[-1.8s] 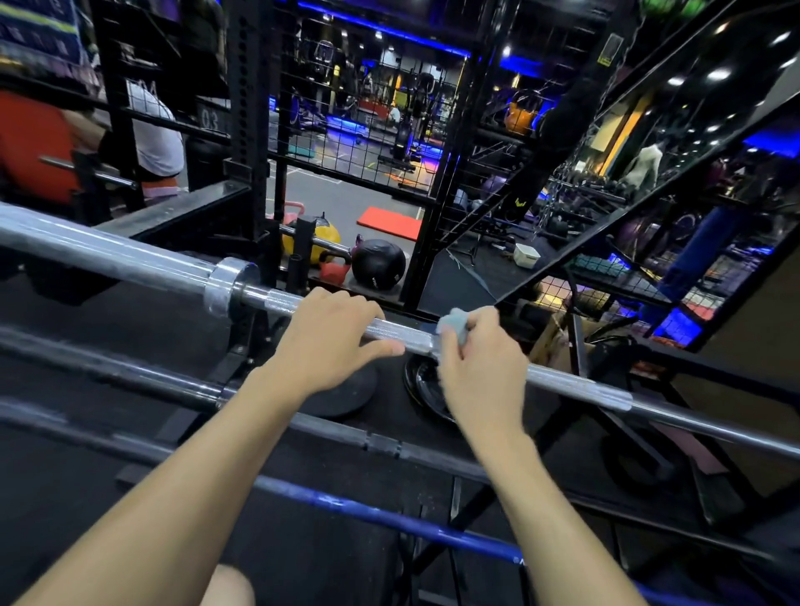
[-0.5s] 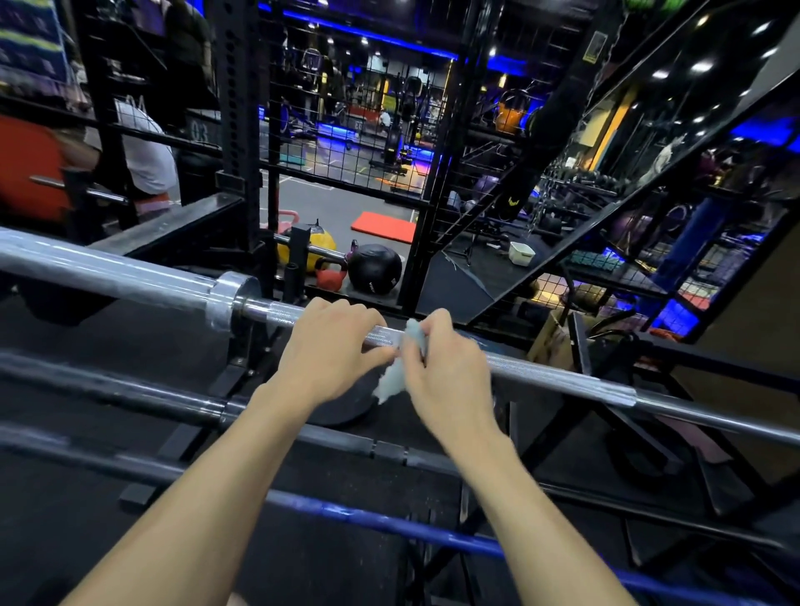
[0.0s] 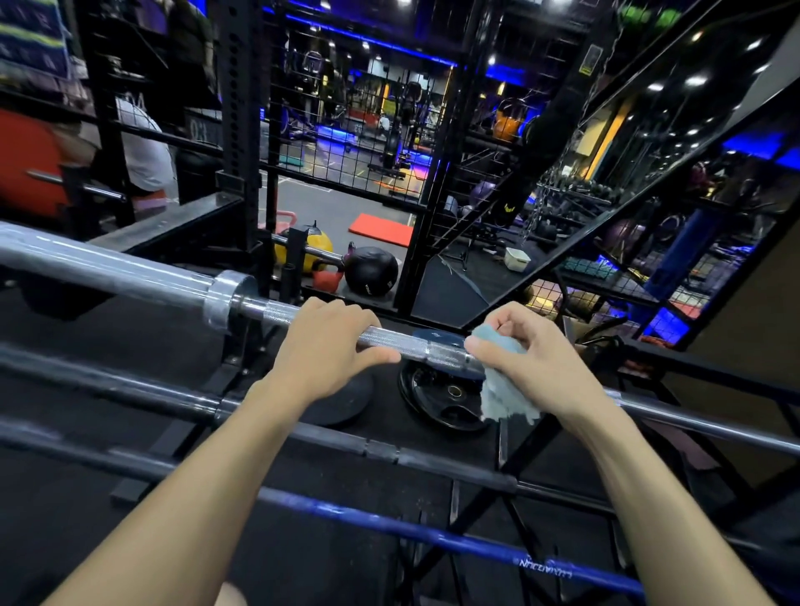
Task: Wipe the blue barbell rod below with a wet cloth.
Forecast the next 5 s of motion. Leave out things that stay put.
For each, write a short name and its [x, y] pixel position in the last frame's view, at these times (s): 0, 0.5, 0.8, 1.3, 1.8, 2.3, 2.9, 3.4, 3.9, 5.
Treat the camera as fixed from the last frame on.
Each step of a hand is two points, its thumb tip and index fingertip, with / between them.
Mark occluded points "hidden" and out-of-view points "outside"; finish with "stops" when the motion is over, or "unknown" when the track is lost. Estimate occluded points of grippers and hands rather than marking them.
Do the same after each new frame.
light blue cloth: [502, 379] [476, 354] [471, 316] [473, 316] [451, 381] [433, 383] [424, 367] [414, 353] [421, 358] [441, 305]
right hand: [466, 342]/[483, 341] [452, 319]/[442, 303] [454, 280]/[465, 274] [461, 276]/[461, 281] [470, 353]/[455, 338] [430, 362]/[431, 350] [428, 328]/[439, 356] [432, 344]/[442, 358] [428, 333]/[444, 349] [456, 304]/[451, 339]

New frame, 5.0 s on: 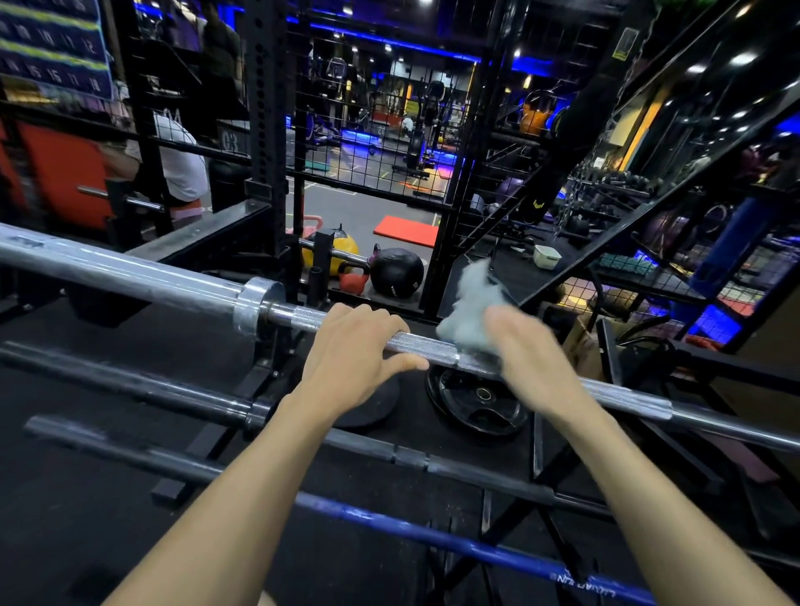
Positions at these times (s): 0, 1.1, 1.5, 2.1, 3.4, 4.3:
light blue cloth: [471, 310] [421, 361] [411, 355] [419, 353] [495, 337] [458, 482]
left hand: [432, 356]/[404, 334] [402, 356]/[390, 346] [409, 353]/[397, 350] [418, 355]/[388, 349] [452, 351]/[439, 307] [433, 396]/[435, 389]
right hand: [488, 309]/[483, 345] [426, 348]/[442, 356] [418, 345]/[436, 355] [424, 339]/[441, 354] [514, 289]/[470, 324] [468, 422]/[443, 418]

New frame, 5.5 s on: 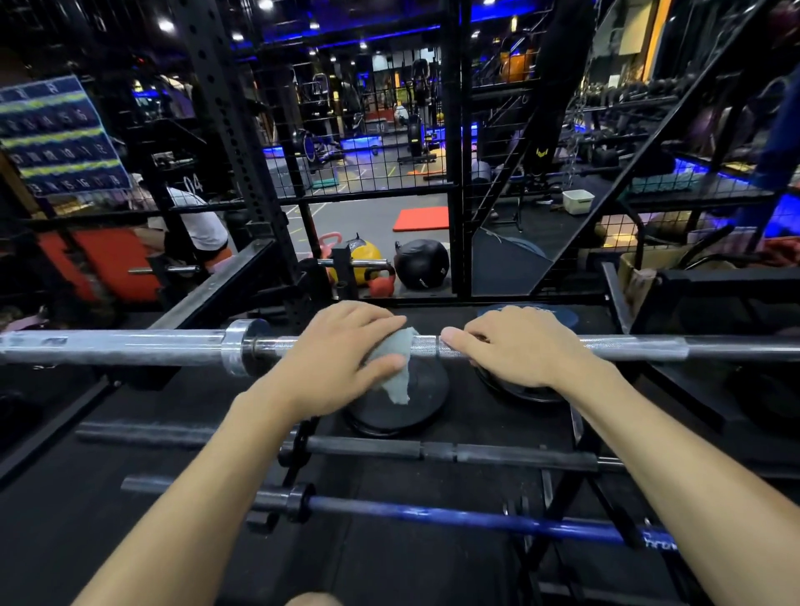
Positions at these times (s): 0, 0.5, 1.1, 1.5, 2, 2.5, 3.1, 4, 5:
light blue cloth: [394, 360] [417, 380] [430, 378] [421, 382] [434, 349] [478, 376] [500, 336] [324, 382] [498, 379]
left hand: [398, 356]/[401, 323] [416, 323]/[401, 347] [422, 330]/[413, 344] [413, 346]/[409, 339] [420, 326]/[412, 343] [463, 313]/[460, 335] [486, 325]/[481, 334] [314, 349]/[308, 320] [481, 305]/[469, 329]
right hand: [444, 328]/[490, 359] [455, 318]/[491, 354] [497, 317]/[544, 355] [514, 315]/[532, 328] [516, 323]/[528, 327] [522, 324]/[531, 324] [542, 334]/[542, 334] [530, 320]/[546, 340] [546, 337]/[547, 340]

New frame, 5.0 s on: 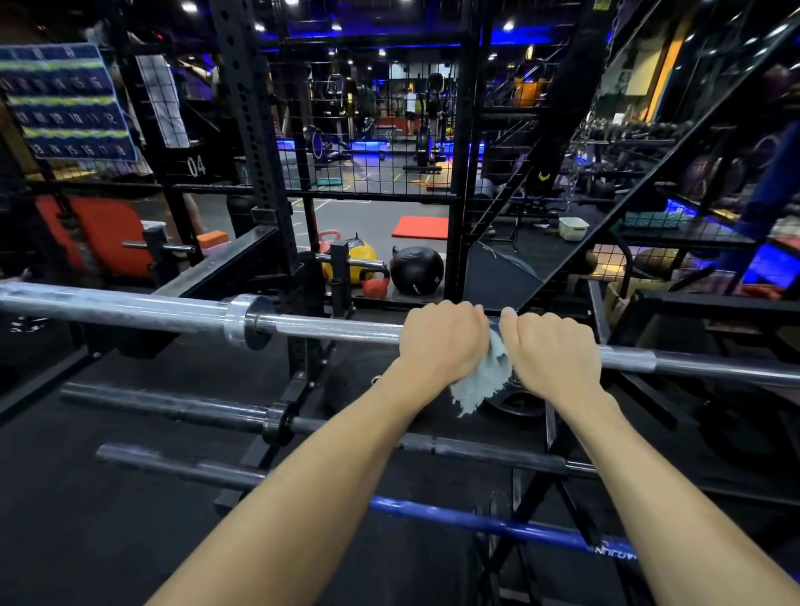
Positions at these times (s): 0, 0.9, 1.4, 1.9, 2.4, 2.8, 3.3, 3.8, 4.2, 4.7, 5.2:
light blue cloth: [484, 375] [346, 377] [264, 445] [250, 412] [167, 499] [124, 507] [295, 268] [229, 283] [212, 300] [233, 305] [257, 293]
left hand: [475, 304]/[462, 326] [350, 348]/[364, 332] [266, 383]/[241, 430] [247, 390]/[256, 402] [158, 476]/[173, 483] [117, 461]/[117, 489] [200, 312]/[221, 297] [213, 315]/[238, 306] [223, 324]/[238, 305] [222, 320]/[242, 303] [222, 314]/[239, 300]
right hand: [532, 342]/[532, 344] [502, 316]/[504, 342] [273, 417]/[284, 419] [269, 391]/[282, 383] [180, 457]/[204, 463] [122, 471]/[156, 442] [288, 244]/[298, 248] [243, 283]/[220, 281] [229, 309]/[211, 302] [246, 281]/[231, 285] [245, 283]/[245, 281]

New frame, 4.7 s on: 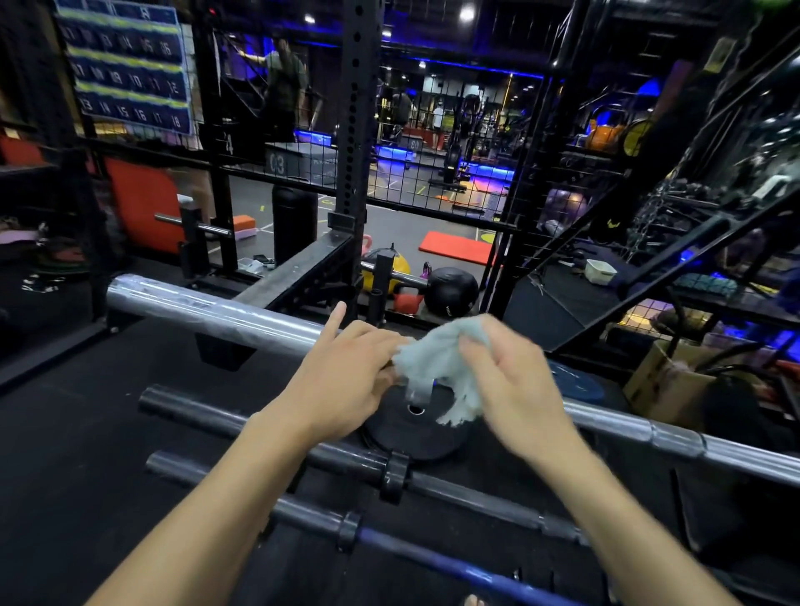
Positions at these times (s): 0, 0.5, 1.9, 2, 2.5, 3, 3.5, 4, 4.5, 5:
light blue cloth: [444, 365] [445, 345] [418, 363] [427, 385] [469, 330] [423, 375] [441, 360] [435, 378] [420, 373] [469, 334]
left hand: [391, 367]/[411, 349] [401, 363]/[414, 347] [396, 344]/[415, 359] [403, 347]/[415, 339] [394, 385]/[412, 344] [392, 381]/[414, 342] [404, 372]/[415, 333] [406, 365]/[415, 335] [399, 365]/[417, 344] [407, 363]/[414, 354]
right hand: [468, 340]/[439, 339] [434, 331]/[429, 327] [441, 372]/[414, 346] [441, 406]/[412, 383] [472, 299]/[461, 314] [424, 381]/[430, 386] [445, 359]/[427, 345] [445, 375]/[420, 362] [431, 395]/[398, 367] [480, 315]/[460, 313]

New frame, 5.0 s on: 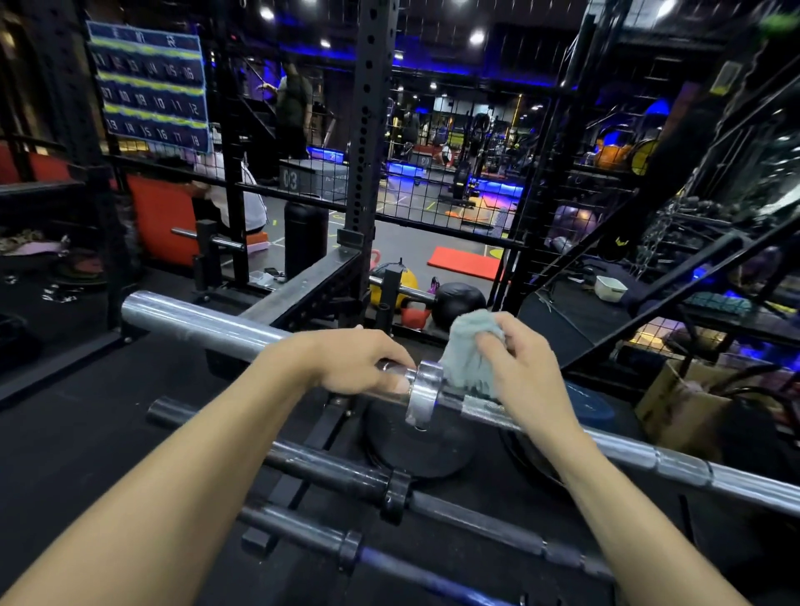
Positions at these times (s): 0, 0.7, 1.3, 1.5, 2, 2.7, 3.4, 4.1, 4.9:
light blue cloth: [470, 352] [433, 353] [464, 374] [495, 333] [417, 383] [477, 345] [435, 356] [456, 362] [445, 366]
left hand: [409, 380]/[417, 371] [408, 400]/[406, 373] [411, 391]/[412, 375] [405, 400]/[417, 354] [399, 392]/[412, 357] [411, 398]/[414, 350] stops
right hand: [481, 334]/[461, 332] [441, 358]/[423, 365] [470, 359]/[453, 377] [511, 304]/[494, 316] [430, 383]/[410, 370] [494, 316]/[474, 326] [442, 359]/[423, 357] [439, 345]/[437, 343] [430, 339]/[419, 341]

